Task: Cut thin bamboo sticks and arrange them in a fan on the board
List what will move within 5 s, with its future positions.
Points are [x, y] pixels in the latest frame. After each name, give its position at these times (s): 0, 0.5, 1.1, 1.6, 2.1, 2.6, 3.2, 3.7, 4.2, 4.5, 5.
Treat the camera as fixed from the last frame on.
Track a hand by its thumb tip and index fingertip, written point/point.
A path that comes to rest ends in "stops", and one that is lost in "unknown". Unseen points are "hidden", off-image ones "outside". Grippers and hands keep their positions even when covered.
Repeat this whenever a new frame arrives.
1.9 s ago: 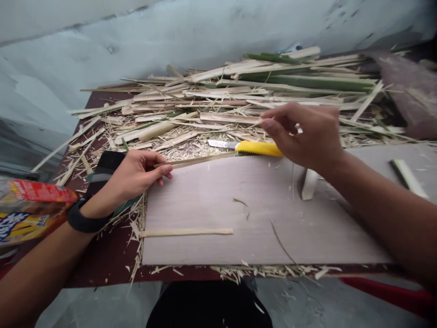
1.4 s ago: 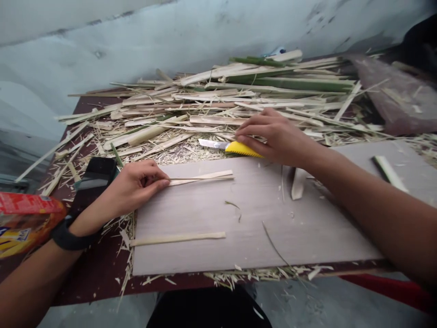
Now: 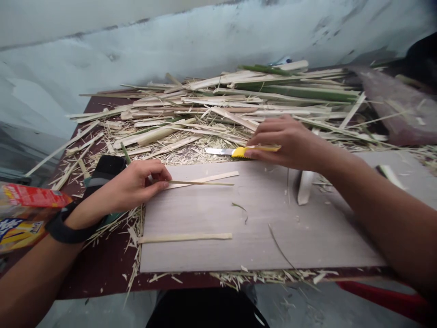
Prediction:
yellow utility knife: [242, 151] [265, 118] [274, 120] stops
thin yellow-green bamboo stick: [202, 183] [165, 125] [174, 131] [175, 133] [181, 142] [193, 159] [204, 170] [206, 172] stops
thin tan bamboo stick: [184, 238] [184, 238] [184, 238] [184, 238] [180, 238] [186, 207] [191, 190] [205, 185] [209, 183] stops
green bamboo piece with grey tip: hidden [240, 134] [230, 133] [236, 131] [228, 154] stops
short green-backed bamboo strip: hidden hidden hidden hidden hidden hidden hidden hidden hidden [273, 120] [256, 157]
left hand: [169, 182]/[168, 186] [152, 151]/[150, 136] [158, 157]/[157, 143] [160, 158]/[160, 145] [165, 164]/[165, 151] [171, 172]/[172, 162] [178, 178]/[179, 178] [186, 189]/[186, 189] stops
right hand: [247, 151]/[248, 150] [265, 123]/[265, 120] [253, 138]/[255, 137] [266, 124]/[268, 129] [214, 228]/[223, 219] [223, 194]/[231, 196] [232, 178]/[233, 183] [232, 173]/[235, 173] [309, 118]/[309, 116] [275, 126]/[268, 123] [267, 142]/[264, 145]

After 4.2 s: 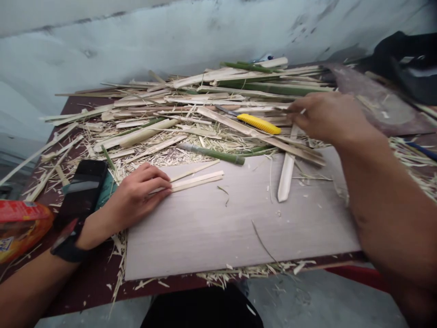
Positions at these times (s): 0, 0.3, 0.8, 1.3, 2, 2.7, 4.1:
thin yellow-green bamboo stick: [195, 170] [194, 170] [194, 171] [195, 171] [201, 184] [194, 190] [196, 182]
thin whitish bamboo stick: [195, 179] [193, 180] [192, 180] [194, 180] [199, 189] [192, 194] [192, 194]
thin tan bamboo stick: [194, 184] [194, 185] [194, 186] [194, 185] [197, 196] [189, 201] [189, 201]
short green-backed bamboo strip: hidden [247, 121] [233, 158] [216, 150] stops
left hand: [169, 189]/[172, 190] [169, 190]/[173, 191] [169, 191]/[173, 191] [169, 191]/[173, 191] [170, 198]/[177, 198] [138, 161]/[143, 154] [168, 187]/[172, 177]
right hand: [287, 115]/[288, 113] [254, 124]/[248, 122] [247, 141]/[246, 144] [247, 136]/[245, 137] [238, 141]/[243, 147] [231, 154]/[228, 151] [228, 177]/[227, 180]

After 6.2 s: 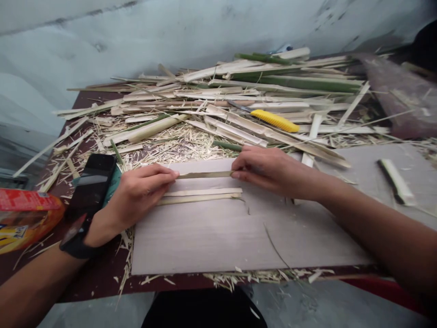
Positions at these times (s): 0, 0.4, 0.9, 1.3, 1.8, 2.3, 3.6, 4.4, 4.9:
thin yellow-green bamboo stick: [203, 175] [206, 169] [206, 168] [208, 166] [207, 167] [205, 170] [205, 170] [205, 169] [202, 163]
left hand: [172, 183]/[179, 180] [172, 180]/[174, 176] [169, 181]/[173, 178] [167, 178]/[171, 180] [165, 179]/[169, 181] [165, 178]/[170, 182] [170, 178]/[171, 183] [168, 175]/[168, 181] [167, 174]/[163, 180]
right hand: [235, 174]/[237, 176] [239, 167]/[237, 166] [242, 163]/[241, 165] [247, 161]/[243, 162] [250, 151]/[249, 157] [266, 130]/[271, 134] [256, 134]/[256, 141] [210, 125]/[213, 131] [218, 107]/[218, 108]

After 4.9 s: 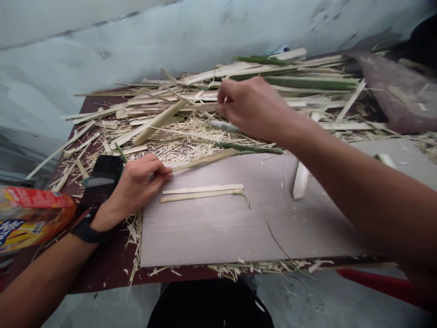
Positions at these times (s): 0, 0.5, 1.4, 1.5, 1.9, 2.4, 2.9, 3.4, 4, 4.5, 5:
thin whitish bamboo stick: [203, 189] [203, 189] [203, 189] [203, 189] [203, 189] [203, 189] [203, 189] [203, 189] [197, 188] [197, 172] [205, 172]
left hand: [171, 172]/[167, 178] [172, 171]/[169, 175] [174, 173]/[174, 174] [175, 174]/[174, 174] [178, 176]/[177, 176] [173, 176]/[176, 179] [172, 175]/[175, 178] [172, 175]/[176, 176] [171, 174]/[175, 175] [171, 170]/[172, 171] [180, 184]/[188, 181]

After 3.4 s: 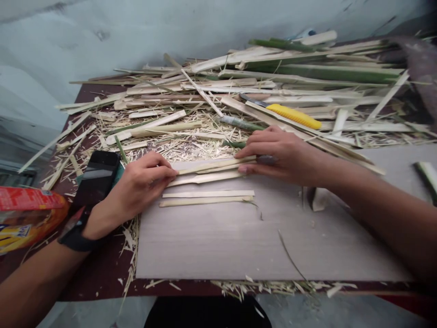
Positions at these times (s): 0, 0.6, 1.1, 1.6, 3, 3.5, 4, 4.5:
thin whitish bamboo stick: [208, 194] [201, 193] [203, 175] [211, 175] [210, 173] [207, 173] [210, 174] [209, 177]
thin tan bamboo stick: [206, 200] [201, 198] [209, 202] [209, 202] [210, 180] stops
left hand: [174, 176]/[178, 177] [173, 175]/[177, 176] [173, 172]/[174, 173] [182, 187]/[192, 185] [184, 187]/[191, 181] [181, 184]/[187, 186] [182, 182]/[185, 170] [179, 178]/[184, 173]
right hand: [241, 167]/[239, 163] [233, 188]/[236, 192] [243, 170]/[241, 175] [238, 169]/[237, 175] [237, 167]/[239, 171] [234, 175]/[236, 174] [236, 168]/[231, 158] [234, 175]/[234, 169]

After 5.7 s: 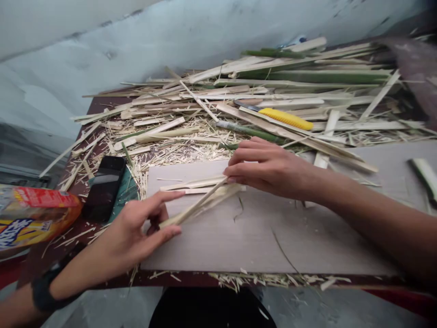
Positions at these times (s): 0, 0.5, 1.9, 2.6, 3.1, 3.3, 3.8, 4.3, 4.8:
thin yellow-green bamboo stick: [195, 206] [193, 207] [200, 226] [197, 206] [197, 185] stops
thin tan bamboo stick: hidden hidden hidden hidden hidden [205, 213] [200, 213] [202, 210] [211, 171]
wider notched bamboo strip: [195, 185] [195, 185] [162, 200] [151, 208] [160, 185] stops
flat pale bamboo strip: hidden [201, 167] [184, 177] [208, 164] [203, 157] stops
left hand: [176, 221]/[184, 194] [169, 244]/[178, 231] [186, 290]/[186, 249] [185, 290]/[184, 253] [189, 276]/[188, 226] [187, 279]/[187, 227] [179, 256]/[184, 235] [183, 260]/[189, 232] [187, 272]/[186, 230]
right hand: [231, 177]/[228, 176] [233, 161]/[232, 158] [210, 202]/[220, 196] [239, 165]/[244, 165] [267, 158]/[261, 163] [231, 192]/[225, 196] [222, 189]/[217, 195] [224, 188]/[214, 194] [205, 183]/[221, 180]

